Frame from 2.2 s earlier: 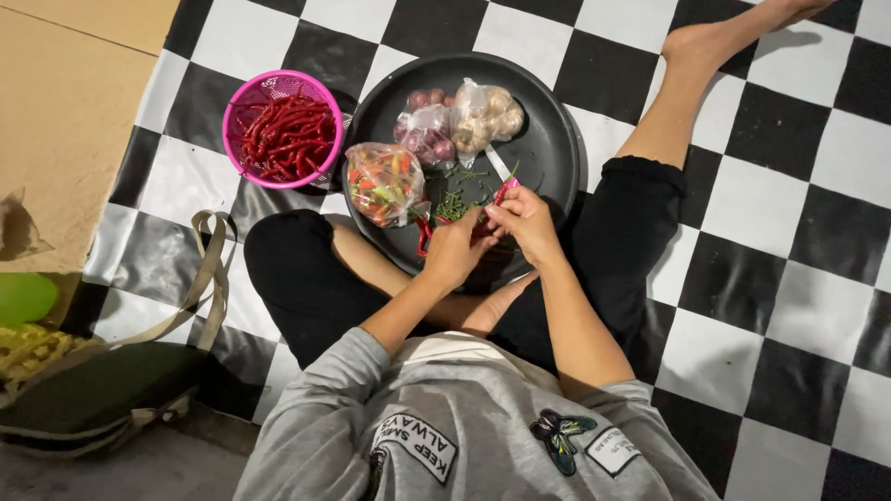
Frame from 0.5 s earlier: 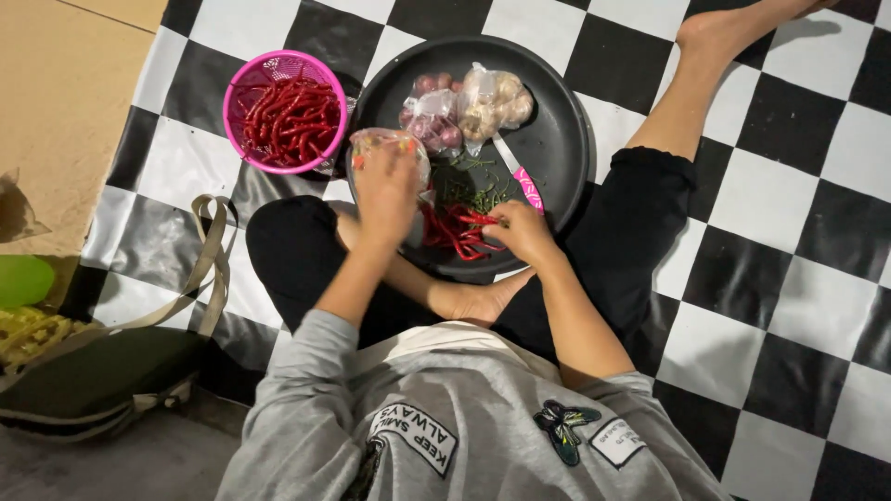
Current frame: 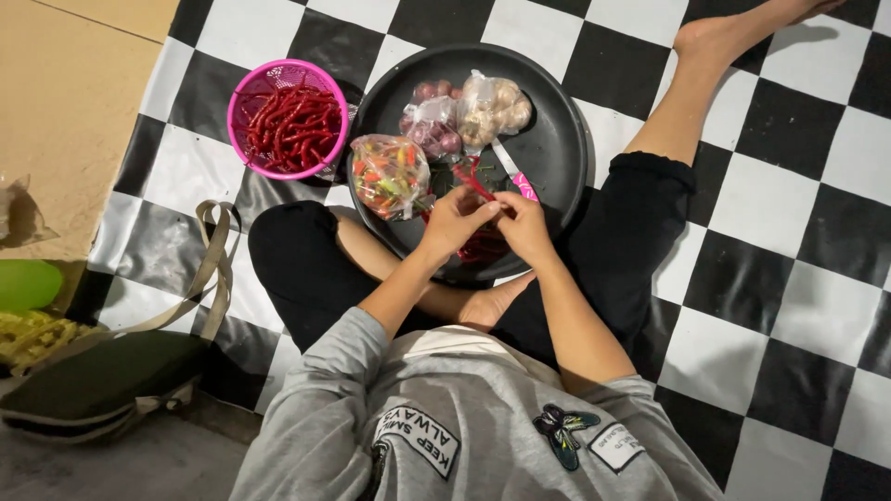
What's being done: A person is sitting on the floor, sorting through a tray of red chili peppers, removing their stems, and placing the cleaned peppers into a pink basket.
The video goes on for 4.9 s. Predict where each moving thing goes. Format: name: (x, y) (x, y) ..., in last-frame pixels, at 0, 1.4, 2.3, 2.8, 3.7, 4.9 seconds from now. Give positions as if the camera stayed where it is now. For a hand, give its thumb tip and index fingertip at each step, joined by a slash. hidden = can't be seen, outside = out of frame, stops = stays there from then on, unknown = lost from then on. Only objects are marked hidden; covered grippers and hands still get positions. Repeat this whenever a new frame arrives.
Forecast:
bunch of red chili peppers: (473, 184) (452, 182) (441, 172) (424, 163) (273, 101) hidden
left hand: (502, 208)/(489, 191) (466, 177)/(466, 177) (446, 167)/(443, 164) (436, 160)/(431, 151) (310, 106)/(276, 78) (470, 228)/(465, 212)
right hand: (486, 208)/(487, 201) (492, 203)/(494, 197) (481, 210)/(476, 211) (497, 202)/(493, 201) (504, 205)/(509, 194) (506, 196)/(518, 175)

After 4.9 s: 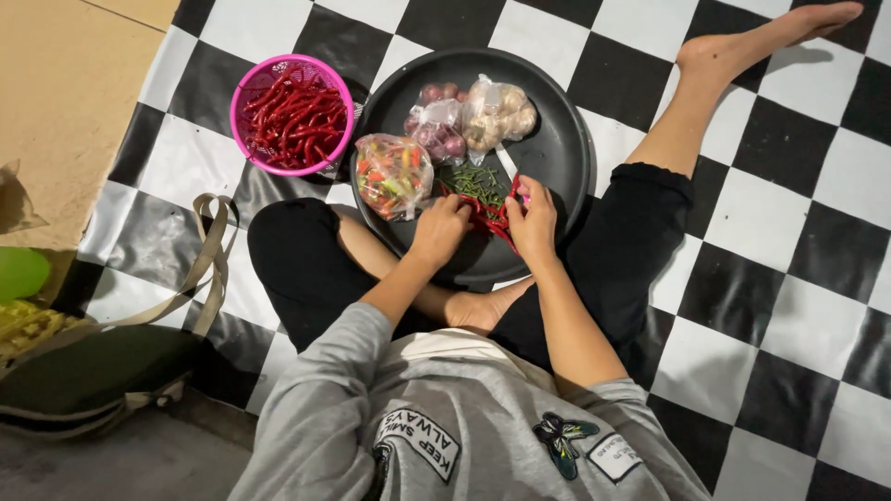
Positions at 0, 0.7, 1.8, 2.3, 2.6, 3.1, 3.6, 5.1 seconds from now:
bunch of red chili peppers: (466, 206) (447, 189) (296, 104) hidden hidden hidden hidden hidden
bunch of red chili peppers: hidden hidden hidden hidden hidden hidden (444, 205) (460, 216)
left hand: (470, 230)/(465, 214) (442, 184)/(449, 188) (328, 115)/(312, 87) (466, 192)/(469, 186) (467, 205)/(468, 208) (466, 210)/(472, 201) (460, 200)/(468, 211) (463, 224)/(470, 220)
right hand: (507, 200)/(520, 179) (485, 208)/(479, 202) (503, 203)/(506, 197) (500, 209)/(500, 202) (501, 197)/(498, 195) (512, 187)/(511, 198) (492, 208)/(500, 211) (500, 220)/(491, 216)

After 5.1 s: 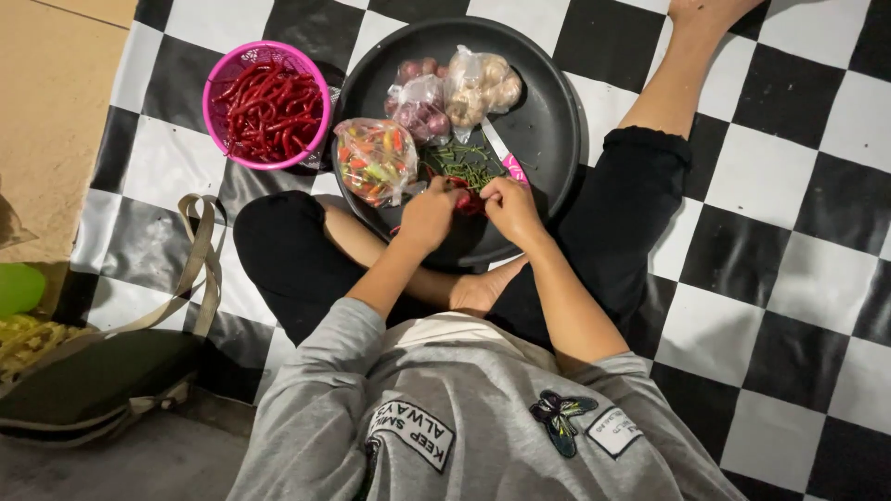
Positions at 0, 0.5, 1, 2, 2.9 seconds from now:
bunch of red chili peppers: (448, 199) (438, 173) (433, 175) (271, 92) hidden
left hand: (452, 206)/(460, 202) (459, 169)/(455, 167) (445, 164)/(446, 170) (292, 89)/(276, 86) (463, 173)/(459, 169)
right hand: (491, 200)/(481, 196) (489, 184)/(481, 181) (478, 186)/(476, 188) (494, 177)/(493, 179) (494, 180)/(496, 173)

